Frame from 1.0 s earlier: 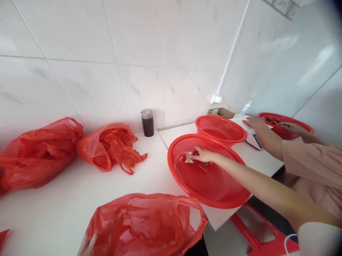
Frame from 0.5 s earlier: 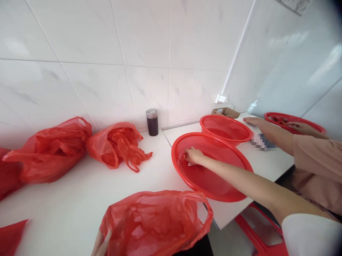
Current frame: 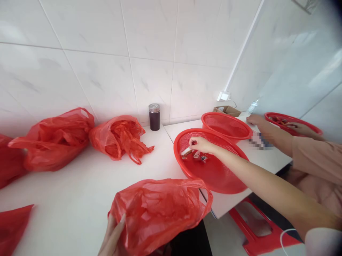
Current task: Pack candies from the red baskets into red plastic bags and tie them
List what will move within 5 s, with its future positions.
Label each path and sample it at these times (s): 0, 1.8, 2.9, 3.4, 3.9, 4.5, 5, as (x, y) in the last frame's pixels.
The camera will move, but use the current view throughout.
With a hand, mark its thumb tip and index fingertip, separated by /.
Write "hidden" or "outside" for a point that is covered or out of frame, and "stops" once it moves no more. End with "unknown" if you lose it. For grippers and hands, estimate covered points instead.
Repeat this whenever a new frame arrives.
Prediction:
red plastic bag: (159, 212) (149, 207) (120, 220) (102, 232) (91, 210) (122, 181) (83, 199)
handful of red and yellow wrapped candies: (190, 151) (160, 197) (136, 212) (121, 220) hidden hidden hidden
handful of red wrapped candies: (202, 159) (191, 153) (110, 236) outside hidden hidden hidden
left hand: (125, 213)/(122, 199) (91, 233)/(100, 218) (66, 223)/(59, 203) (45, 223)/(48, 203) outside (25, 155)/(32, 162) (98, 143)/(107, 122)
right hand: (190, 148)/(191, 147) (188, 154)/(187, 151) (154, 184)/(149, 173) (140, 162)/(136, 181) (148, 134)/(157, 130) (152, 120)/(148, 115) (73, 105)/(69, 98)

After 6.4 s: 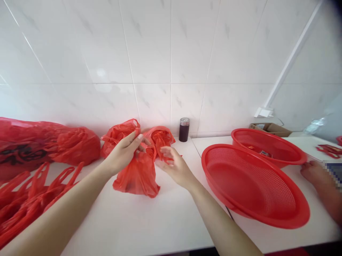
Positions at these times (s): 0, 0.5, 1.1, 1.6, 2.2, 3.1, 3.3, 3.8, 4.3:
red plastic bag: (137, 174) (149, 187) (149, 187) (147, 186) (157, 198) (154, 196) (156, 194) (157, 194) (157, 197)
left hand: (142, 133)/(147, 129) (146, 155)/(150, 154) (153, 145)/(151, 163) (148, 166)/(152, 170) (141, 184)/(142, 192) (136, 183)/(138, 191) (141, 185)/(141, 190) (138, 199)/(140, 204) (149, 190)/(148, 182)
right hand: (158, 166)/(160, 153) (151, 147)/(153, 147) (157, 151)/(154, 146) (155, 148)/(149, 147) (168, 166)/(170, 170) (165, 170)/(166, 171) (167, 170)/(168, 170) (173, 166)/(171, 167) (163, 163)/(162, 168)

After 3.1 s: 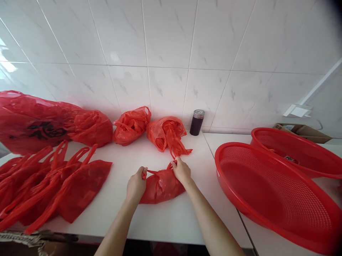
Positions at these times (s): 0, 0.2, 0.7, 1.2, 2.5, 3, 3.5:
red plastic bag: (161, 186) (163, 183) (165, 184) (166, 189) hidden outside outside
left hand: (145, 170)/(146, 178) (149, 173)/(149, 178) (146, 186)/(148, 191) (158, 180)/(157, 172) unknown
right hand: (174, 162)/(175, 163) (176, 162)/(177, 162) (183, 159)/(180, 160) (175, 155)/(173, 160) (59, 254)/(27, 255) unknown

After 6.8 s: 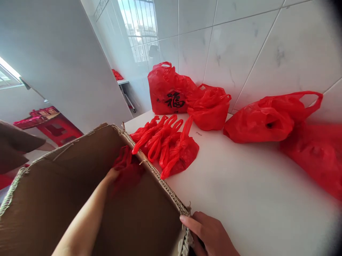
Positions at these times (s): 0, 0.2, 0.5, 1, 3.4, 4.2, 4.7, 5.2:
tied red candy bag: (181, 154) (181, 154) (181, 154) (168, 129) (124, 175) (125, 182) hidden hidden
tied red candy bag: (166, 146) (166, 146) (166, 146) (166, 146) (166, 146) (167, 132) (121, 195) (133, 182)

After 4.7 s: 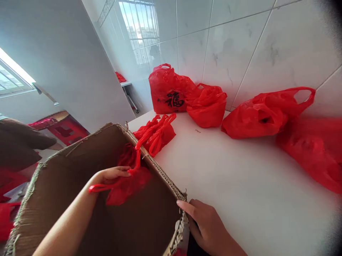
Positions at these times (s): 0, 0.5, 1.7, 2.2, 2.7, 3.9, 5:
tied red candy bag: (127, 186) (137, 176) (142, 178) hidden hidden hidden hidden
tied red candy bag: (161, 137) (161, 137) (115, 170) (132, 177) (153, 187) (153, 187) hidden
tied red candy bag: (145, 132) (145, 132) (145, 132) (145, 132) (156, 131) hidden (165, 204)
left hand: (134, 173)/(135, 171) (139, 164)/(138, 162) (115, 154)/(122, 151) unknown

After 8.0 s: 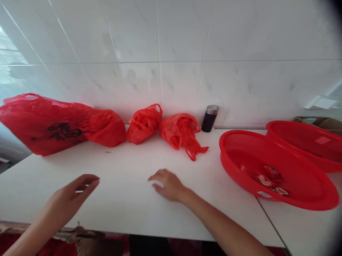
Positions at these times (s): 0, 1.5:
empty red plastic bag: (188, 140) (183, 185)
left hand: (107, 179)/(105, 179) (169, 187)/(164, 175)
right hand: (156, 186)/(150, 182) (197, 188)/(191, 171)

